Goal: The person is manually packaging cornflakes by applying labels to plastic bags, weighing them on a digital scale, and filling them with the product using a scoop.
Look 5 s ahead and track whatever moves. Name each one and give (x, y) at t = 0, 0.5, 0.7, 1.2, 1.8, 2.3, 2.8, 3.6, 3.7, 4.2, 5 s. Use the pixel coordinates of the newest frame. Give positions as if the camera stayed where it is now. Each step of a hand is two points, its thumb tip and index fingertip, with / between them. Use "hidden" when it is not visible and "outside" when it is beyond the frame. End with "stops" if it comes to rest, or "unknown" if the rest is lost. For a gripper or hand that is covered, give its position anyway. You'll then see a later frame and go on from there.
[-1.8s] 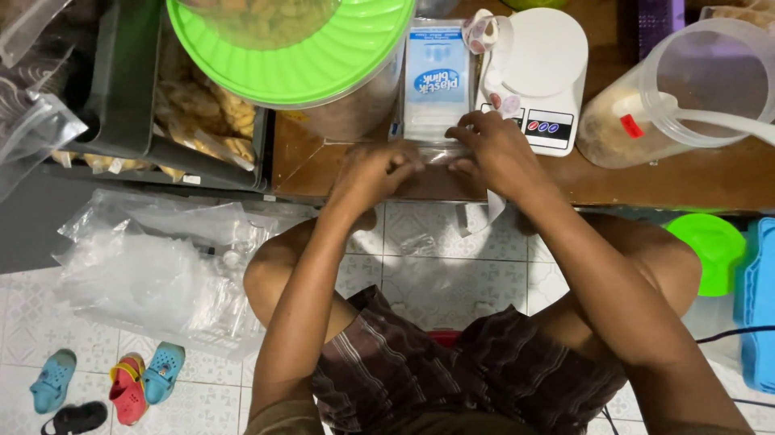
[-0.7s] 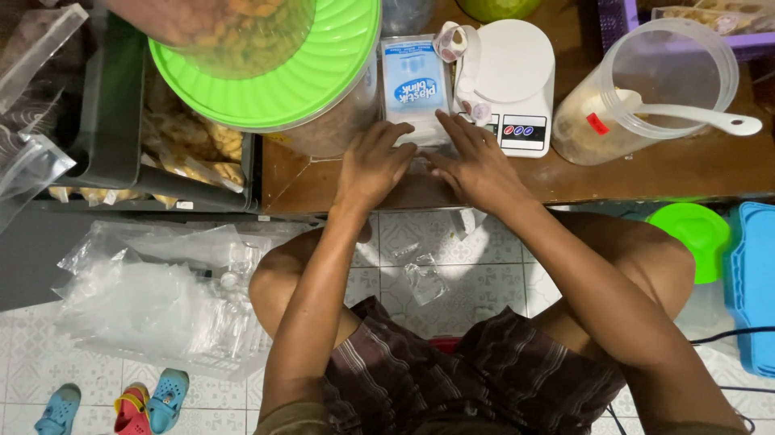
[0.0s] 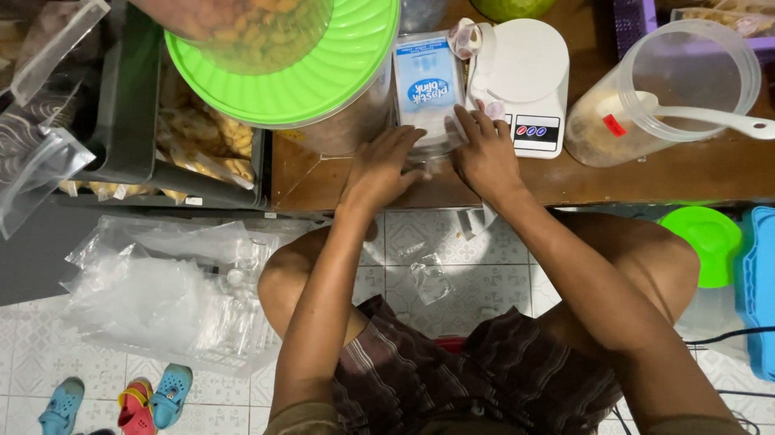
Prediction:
small clear plastic bag: hidden hidden hidden (440, 176) (522, 47) (470, 49) (481, 49) (485, 58) (484, 58) (462, 48) (469, 55)
left hand: (420, 175)/(423, 132) (427, 185)/(423, 124) (427, 186)/(422, 127) (440, 150)/(421, 115) (426, 114)/(431, 117) (486, 108)/(473, 75) (487, 104)/(484, 71) (476, 105)/(485, 73) (477, 106)/(484, 75) (486, 105)/(493, 89) (499, 122)/(497, 99)
right hand: (454, 147)/(452, 127) (453, 148)/(439, 119) (453, 144)/(443, 123) (454, 188)/(449, 187) (546, 93)/(545, 71) (489, 115)/(498, 83) (489, 119)/(503, 82) (477, 127)/(504, 84) (476, 128)/(502, 85) (484, 126)/(500, 85) (503, 108)/(497, 110)

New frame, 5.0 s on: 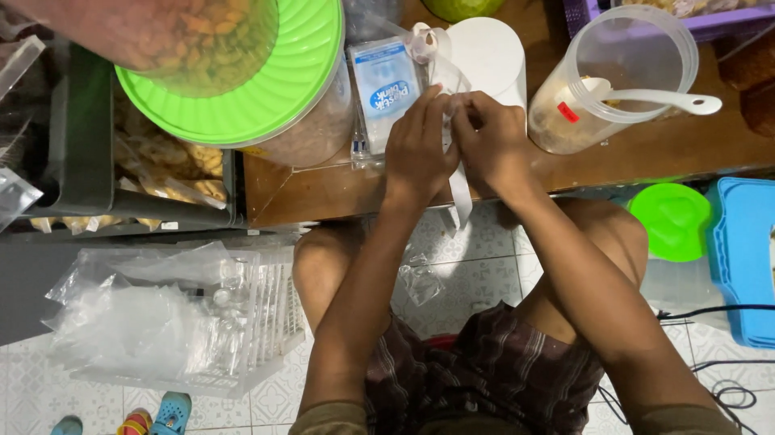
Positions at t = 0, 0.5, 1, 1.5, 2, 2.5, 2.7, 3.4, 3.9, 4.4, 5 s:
small clear plastic bag: (418, 58) (436, 56) (433, 64) (438, 67) (420, 102) (434, 92) (430, 89) (412, 76) (396, 76) (390, 77) (383, 77)
white plastic scoop: (642, 95) (642, 95) (642, 95) (642, 95) (642, 95) (642, 95) (642, 95) (630, 70) (466, 173) (473, 157) (460, 151)
left hand: (455, 120)/(448, 99) (447, 108)/(440, 103) (425, 113)/(419, 115) (450, 119)/(434, 103) (446, 100)/(432, 71) (445, 92)/(449, 63) (431, 89)/(452, 61) (363, 73)/(417, 37) (335, 75)/(391, 33) (330, 78)/(388, 31) (394, 86)/(392, 33)
right hand: (458, 107)/(454, 108) (460, 107)/(464, 127) (458, 120)/(467, 136) (466, 95)/(454, 91) (461, 133)/(445, 118) (672, 73)/(693, 55) (666, 81)/(695, 72) (682, 140)/(696, 160) (524, 240)/(537, 243) (525, 235)/(536, 235) (496, 211)/(502, 207)

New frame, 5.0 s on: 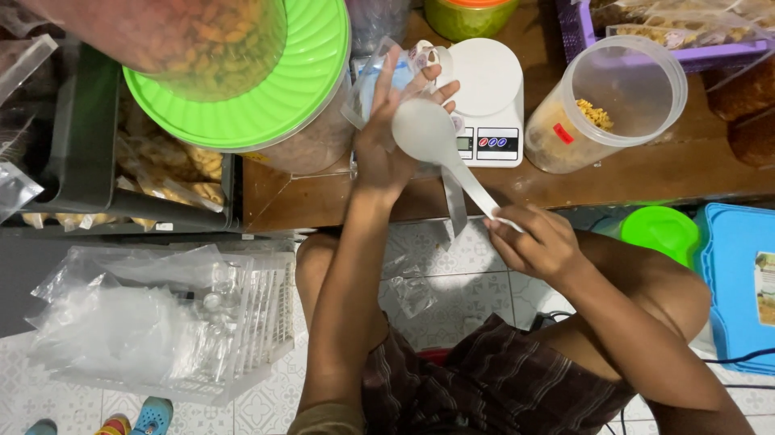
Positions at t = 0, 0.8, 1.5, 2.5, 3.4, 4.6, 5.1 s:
small clear plastic bag: (385, 91) (404, 81) (414, 86) (396, 77) (401, 76) (397, 97) (413, 100)
white plastic scoop: (457, 166) (453, 162) (451, 161) (447, 170) (452, 165) (440, 164) (447, 166)
left hand: (395, 101)/(395, 50) (442, 123)/(449, 71) (449, 131)/(464, 95) (423, 118)/(422, 35) (444, 129)/(462, 94) (417, 109)/(431, 53) (443, 128)/(461, 72)
right hand: (489, 226)/(496, 223) (467, 212)/(476, 218) (460, 210)/(472, 219) (459, 214)/(467, 217) (460, 208)/(468, 210) (450, 205)/(462, 207) (454, 204)/(468, 212)

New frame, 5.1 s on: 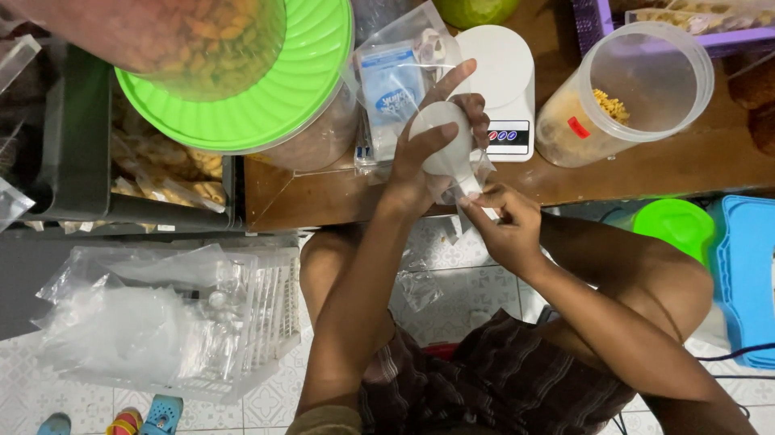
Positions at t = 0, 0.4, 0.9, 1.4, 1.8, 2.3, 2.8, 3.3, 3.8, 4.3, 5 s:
small clear plastic bag: (421, 97) (430, 98) (437, 97) (394, 95) (374, 99) (326, 96) (429, 112) (468, 132) (504, 103) (501, 146) (580, 152)
white plastic scoop: (457, 164) (460, 163) (459, 147) (447, 160) (462, 172) (478, 192) (605, 112) (589, 151) (682, 87) (592, 77) (684, 75)
left hand: (454, 127)/(471, 65) (462, 131)/(484, 75) (477, 130)/(492, 86) (407, 81)/(431, 68) (396, 92)/(409, 63) (308, 84)/(341, 68) (381, 98)/(428, 67) (402, 109)/(448, 83) (471, 137)/(470, 160) (513, 174)/(506, 82) (598, 181)/(604, 126)
right hand: (464, 203)/(478, 211) (466, 200)/(479, 205) (466, 199)/(487, 207) (462, 197)/(468, 188) (484, 212)/(506, 204) (506, 224)/(509, 199) (516, 187)/(523, 157) (444, 169)/(506, 158) (506, 127)/(574, 121) (498, 171)/(548, 149) (688, 111)/(725, 121)

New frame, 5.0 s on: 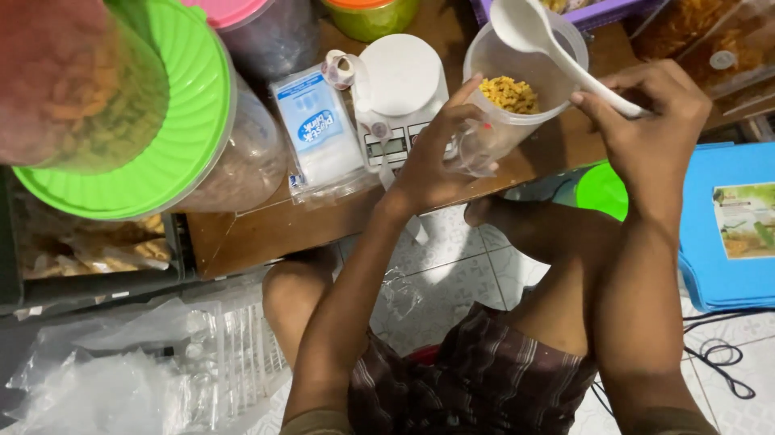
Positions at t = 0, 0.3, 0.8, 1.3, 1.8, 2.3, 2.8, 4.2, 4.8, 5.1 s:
small clear plastic bag: (475, 147) (498, 144) (488, 205) (489, 186) (489, 181) (452, 161) (435, 165) (377, 194) (379, 204) (373, 205)
white plastic scoop: (557, 54) (564, 49) (591, 106) (526, 120) (523, 115) (549, 110) (553, 98) (600, 63) (493, 85) (473, 101)
clear cornflake jar with red sticker: (523, 82) (521, 81) (511, 115) (503, 100) (500, 98) (525, 101) stops
left hand: (500, 171)/(486, 119) (518, 175)/(507, 112) (501, 212)/(485, 170) (519, 204)/(501, 158) (515, 196)/(494, 144) (438, 133)/(482, 105) (369, 141)/(493, 122) (317, 149)/(398, 115) (337, 178)/(416, 157) (341, 172)/(403, 155)
right hand: (570, 87)/(603, 91) (573, 73)/(652, 60) (633, 94)/(749, 95) (527, 138)/(531, 133) (521, 138)/(532, 134) (557, 91)/(564, 104) (564, 73)/(566, 89) (699, 37)/(689, 55) (597, 46)/(572, 57) (579, 76)/(552, 73)

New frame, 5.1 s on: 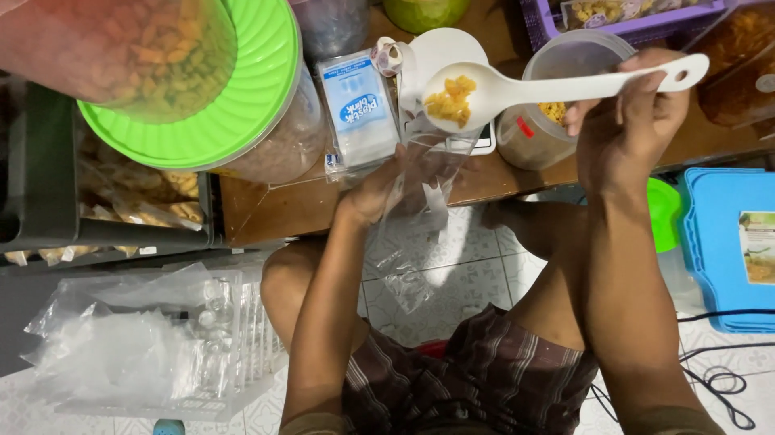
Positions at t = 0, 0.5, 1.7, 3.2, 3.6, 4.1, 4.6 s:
small clear plastic bag: (423, 184) (436, 166) (505, 138) (439, 165) (426, 178) (430, 169) (462, 162)
white plastic scoop: (539, 91) (563, 82) (595, 102) (624, 57) (523, 82) (524, 101) (642, 64)
left hand: (399, 146)/(455, 139) (399, 127)/(469, 111) (477, 105)/(532, 84) (391, 132)/(459, 112) (380, 142)/(440, 127) (384, 133)/(447, 122) (426, 118)/(487, 106)
right hand: (654, 72)/(622, 69) (681, 88)/(648, 86) (604, 88)/(604, 90) (737, 42)/(701, 50) (635, 52)/(599, 55) (639, 104)/(602, 97) (758, 56)/(725, 59)

